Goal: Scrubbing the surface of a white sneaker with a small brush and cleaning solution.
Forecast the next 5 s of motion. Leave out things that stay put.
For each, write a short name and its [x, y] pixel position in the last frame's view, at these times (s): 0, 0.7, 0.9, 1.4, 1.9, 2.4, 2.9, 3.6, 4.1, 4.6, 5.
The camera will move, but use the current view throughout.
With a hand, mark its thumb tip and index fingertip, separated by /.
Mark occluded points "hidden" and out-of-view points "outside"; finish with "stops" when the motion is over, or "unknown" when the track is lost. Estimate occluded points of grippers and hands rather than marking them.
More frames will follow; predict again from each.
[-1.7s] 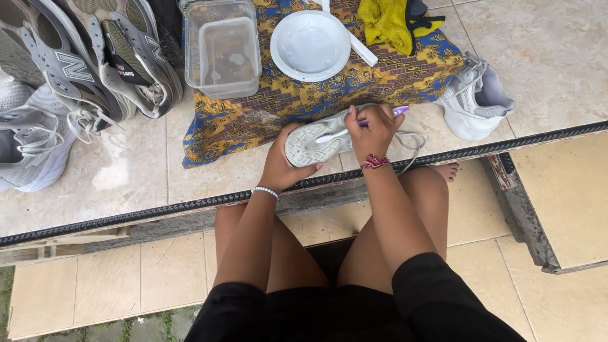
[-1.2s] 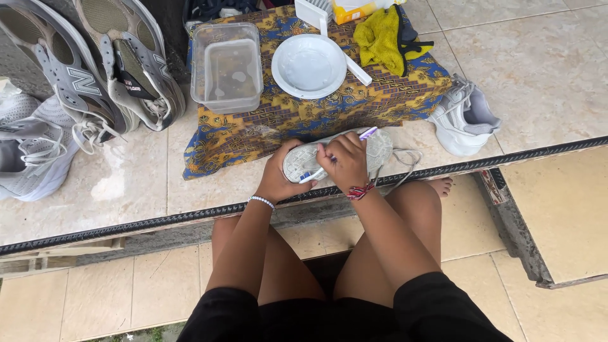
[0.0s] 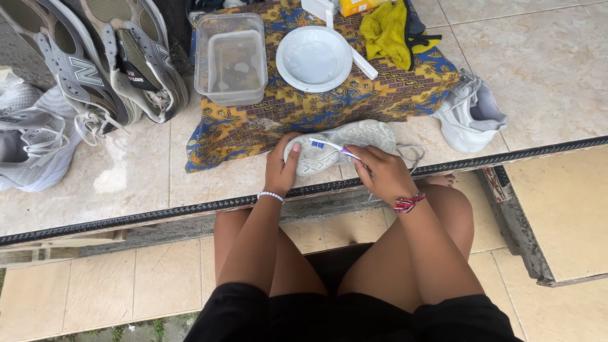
purple and white toothbrush: [350, 153] [333, 165] [327, 179] [318, 180] [311, 181] [313, 164] [307, 157] [310, 184] [311, 181] [325, 160] [339, 166]
left hand: [293, 144]/[303, 137] [285, 142]/[301, 141] [284, 141]/[301, 141] [283, 141]/[300, 141] [286, 139]/[299, 134] [290, 133]/[295, 148] [287, 133]/[290, 139] [287, 129]/[292, 135] [290, 130]/[296, 138] stops
right hand: [358, 160]/[345, 147] [342, 181]/[325, 157] [336, 198]/[321, 170] [326, 192]/[314, 166] [316, 190]/[305, 168] [316, 175]/[311, 152] [309, 166]/[304, 145] [311, 198]/[308, 171] [312, 191]/[307, 166] [326, 169]/[324, 139] [339, 176]/[340, 143]

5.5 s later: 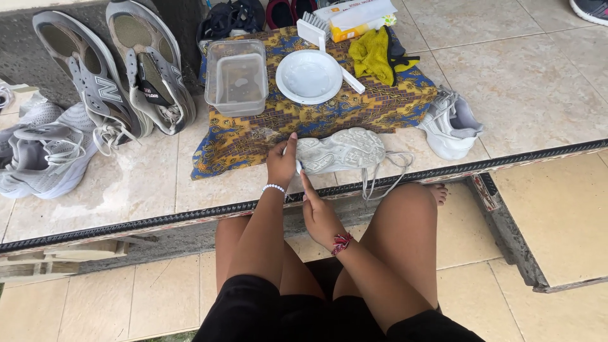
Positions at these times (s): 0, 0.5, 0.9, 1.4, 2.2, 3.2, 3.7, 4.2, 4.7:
purple and white toothbrush: [309, 189] [318, 166] [323, 160] [332, 160] [312, 172] [333, 171] [313, 175] [310, 188] [309, 188]
left hand: [292, 136]/[299, 151] [294, 137]/[299, 152] [293, 136]/[299, 154] [309, 141]/[301, 154] [302, 139]/[300, 154] [301, 141]/[299, 155] [292, 139]/[297, 156] stops
right hand: [307, 201]/[302, 172] [317, 176]/[316, 149] [323, 168]/[320, 141] [331, 166]/[332, 139] [312, 178]/[308, 151] [333, 173]/[334, 148] [312, 180]/[310, 151] [311, 194]/[308, 165] [312, 196]/[306, 170]

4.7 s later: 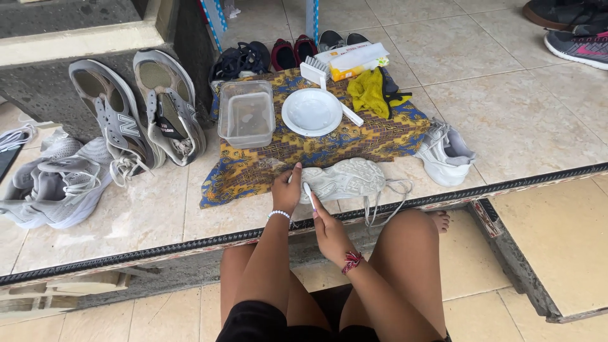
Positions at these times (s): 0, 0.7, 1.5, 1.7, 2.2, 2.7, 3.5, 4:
purple and white toothbrush: [315, 210] [323, 183] [323, 180] [322, 182] [331, 197] [318, 214] [328, 202] [335, 197]
left hand: [299, 166]/[303, 180] [302, 165]/[302, 178] [303, 167]/[303, 174] [300, 167]/[302, 174] [301, 167]/[304, 178] [302, 163]/[305, 179] [303, 163]/[303, 181] [315, 168]/[305, 180]
right hand: [318, 216]/[312, 193] [324, 187]/[318, 163] [324, 187]/[317, 167] [324, 187]/[315, 171] [337, 205]/[334, 182] [323, 222]/[315, 201] [333, 207]/[326, 223] [338, 200]/[331, 215]

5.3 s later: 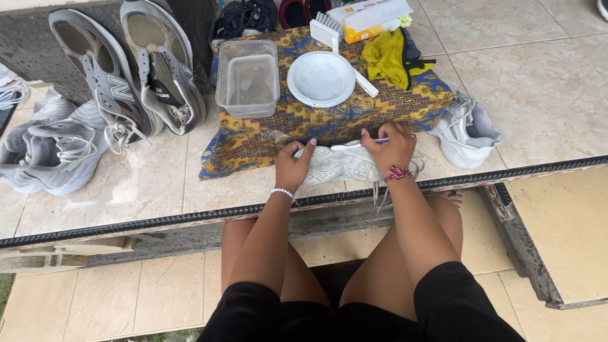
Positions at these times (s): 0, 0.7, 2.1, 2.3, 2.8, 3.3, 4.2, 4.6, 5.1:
purple and white toothbrush: [369, 143] [349, 159] [378, 141] [366, 152] [368, 146] [349, 162] [368, 149] [351, 155] [357, 156]
right hand: [363, 131]/[382, 141] [336, 148]/[351, 156] [364, 129]/[380, 139] [350, 143]/[367, 151] [357, 131]/[372, 143] [332, 151]/[348, 161] [363, 137]/[373, 149] [342, 145]/[356, 152] [360, 137]/[363, 157]

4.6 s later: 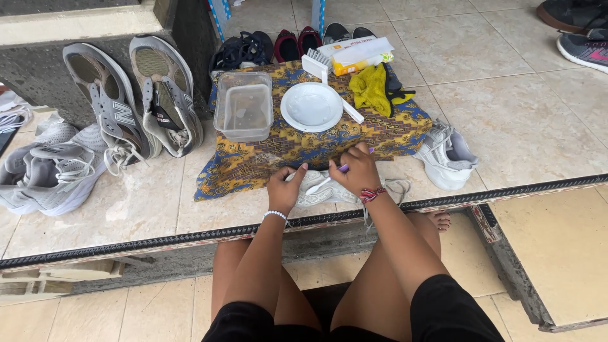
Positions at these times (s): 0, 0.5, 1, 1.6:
purple and white toothbrush: [340, 171] [346, 172] [364, 163] [368, 161]
right hand: [331, 162]/[345, 169] [348, 155]/[352, 173] [353, 153]/[368, 164] [358, 152]/[373, 161]

